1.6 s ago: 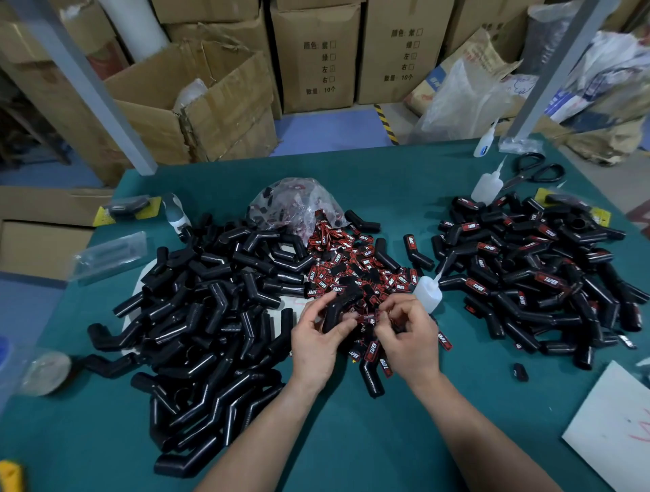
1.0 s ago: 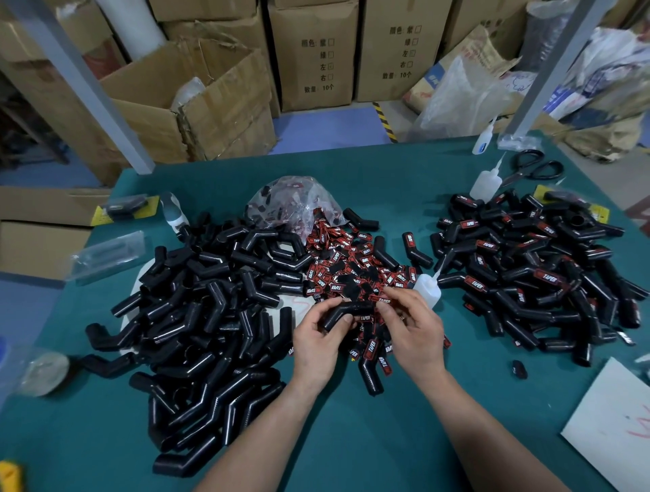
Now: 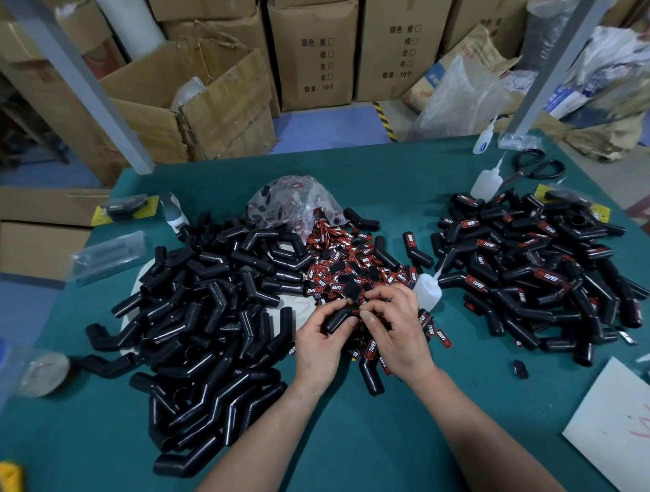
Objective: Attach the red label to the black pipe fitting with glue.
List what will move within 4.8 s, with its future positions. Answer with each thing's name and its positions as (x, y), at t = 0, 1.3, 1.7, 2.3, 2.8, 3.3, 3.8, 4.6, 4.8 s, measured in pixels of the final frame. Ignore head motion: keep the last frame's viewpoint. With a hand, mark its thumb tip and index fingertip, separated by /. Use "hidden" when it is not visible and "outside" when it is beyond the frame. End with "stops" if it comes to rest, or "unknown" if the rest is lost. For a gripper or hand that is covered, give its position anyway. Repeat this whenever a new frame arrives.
right hand: (365, 307)/(362, 309) (360, 313)/(362, 297) (361, 315)/(362, 299) (360, 313)/(358, 298) (370, 305)/(361, 295) (357, 315)/(358, 294) (360, 316)/(361, 292) (362, 320)/(358, 295) (358, 316)/(359, 295)

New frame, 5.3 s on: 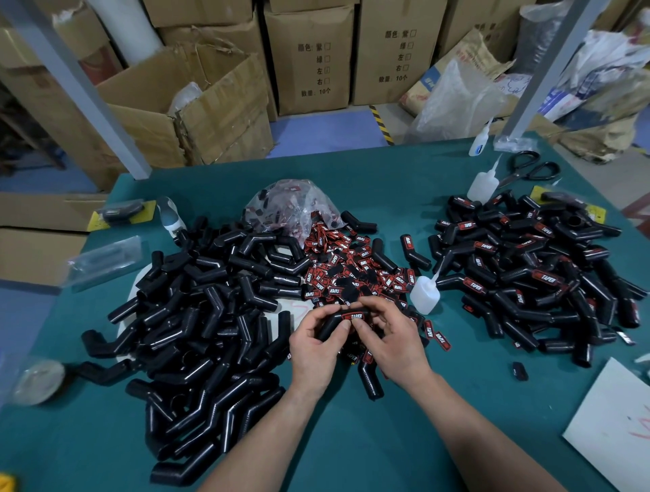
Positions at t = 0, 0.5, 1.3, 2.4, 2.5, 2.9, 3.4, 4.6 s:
right hand: (356, 319)/(358, 295) (359, 317)/(358, 296) (357, 320)/(351, 309) (361, 321)/(360, 308) (363, 320)/(365, 304) (359, 320)/(357, 306) stops

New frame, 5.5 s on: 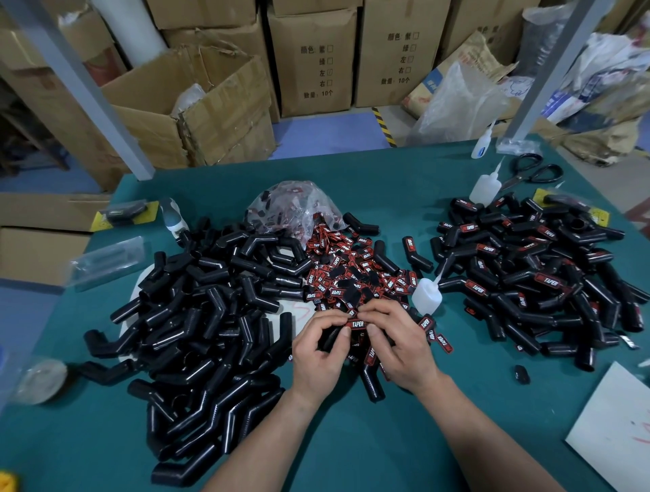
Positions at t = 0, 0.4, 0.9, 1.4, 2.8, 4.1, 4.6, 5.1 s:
black angled pipe fitting: (343, 327) (342, 330) (339, 331) (339, 331) (343, 309) (359, 307) (364, 308) (351, 314)
red label with white lettering: (356, 325) (356, 327) (350, 328) (349, 327) (352, 324) (353, 322) (350, 318) (343, 318)
left hand: (343, 325)/(345, 318) (345, 330)/(345, 322) (340, 332)/(342, 319) (340, 328)/(342, 319) (347, 314)/(340, 310) (357, 333)/(350, 314) (349, 325)/(340, 306) (342, 322)/(329, 302)
right hand: (370, 321)/(362, 308) (366, 323)/(360, 314) (358, 325)/(354, 313) (356, 324)/(351, 312) (357, 322)/(353, 312) (358, 320)/(363, 296) (360, 315)/(375, 281) (351, 317)/(354, 307)

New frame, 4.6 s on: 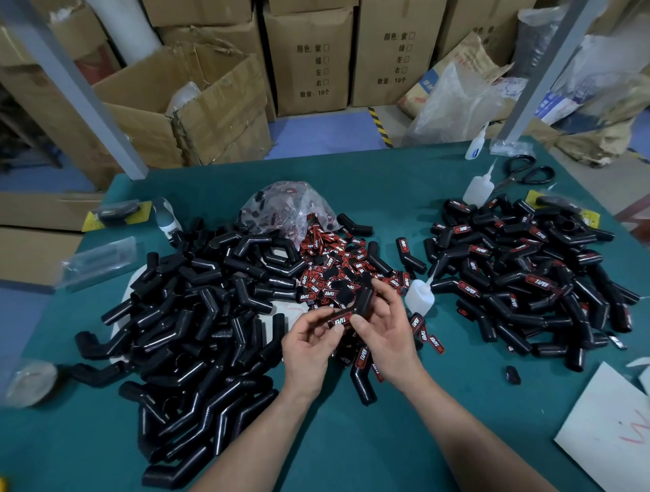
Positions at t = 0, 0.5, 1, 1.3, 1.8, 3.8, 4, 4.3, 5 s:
black angled pipe fitting: (356, 309) (343, 315) (337, 318) (341, 319) (350, 326) (327, 311) (334, 319) (346, 337) hidden
red label with white lettering: (342, 320) (335, 320) (335, 319) (334, 318) (347, 324) (330, 302) (338, 304) hidden hidden
black angled pipe fitting: (273, 293) (273, 293) (273, 293) (273, 293) (273, 293) (273, 293) (273, 293) (277, 294) (316, 332)
right hand: (352, 316)/(367, 283) (344, 318)/(346, 309) (347, 324)/(339, 313) (345, 324)/(345, 313) (348, 336)/(354, 318) (329, 309)/(329, 278) (337, 307)/(332, 288) (332, 345)/(329, 339) (331, 331)/(313, 308)

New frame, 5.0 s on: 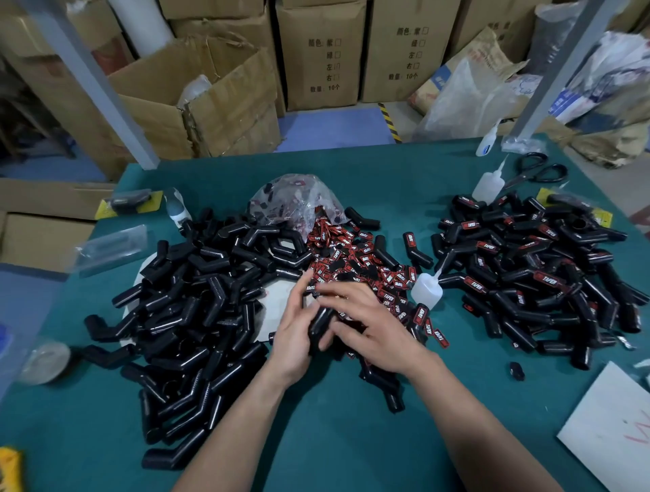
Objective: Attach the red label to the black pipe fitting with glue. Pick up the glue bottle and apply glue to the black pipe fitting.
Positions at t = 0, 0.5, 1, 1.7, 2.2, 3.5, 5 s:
black angled pipe fitting: (321, 321) (316, 307) (330, 309) (318, 303) (315, 303) (331, 305) (336, 312)
white glue bottle with thin nozzle: (427, 290) (427, 290) (427, 290) (428, 281) (402, 326) (441, 308) (443, 318)
left hand: (316, 302)/(314, 270) (319, 301)/(314, 289) (334, 311)/(334, 293) (326, 307)/(324, 288) (325, 303)/(320, 285) (335, 313)/(324, 291) (336, 320)/(323, 302)
right hand: (336, 321)/(319, 298) (345, 341)/(350, 338) (410, 371)/(393, 369) (417, 285)/(426, 278) (388, 330)/(400, 297) (444, 308)/(441, 300) (445, 314)/(451, 300)

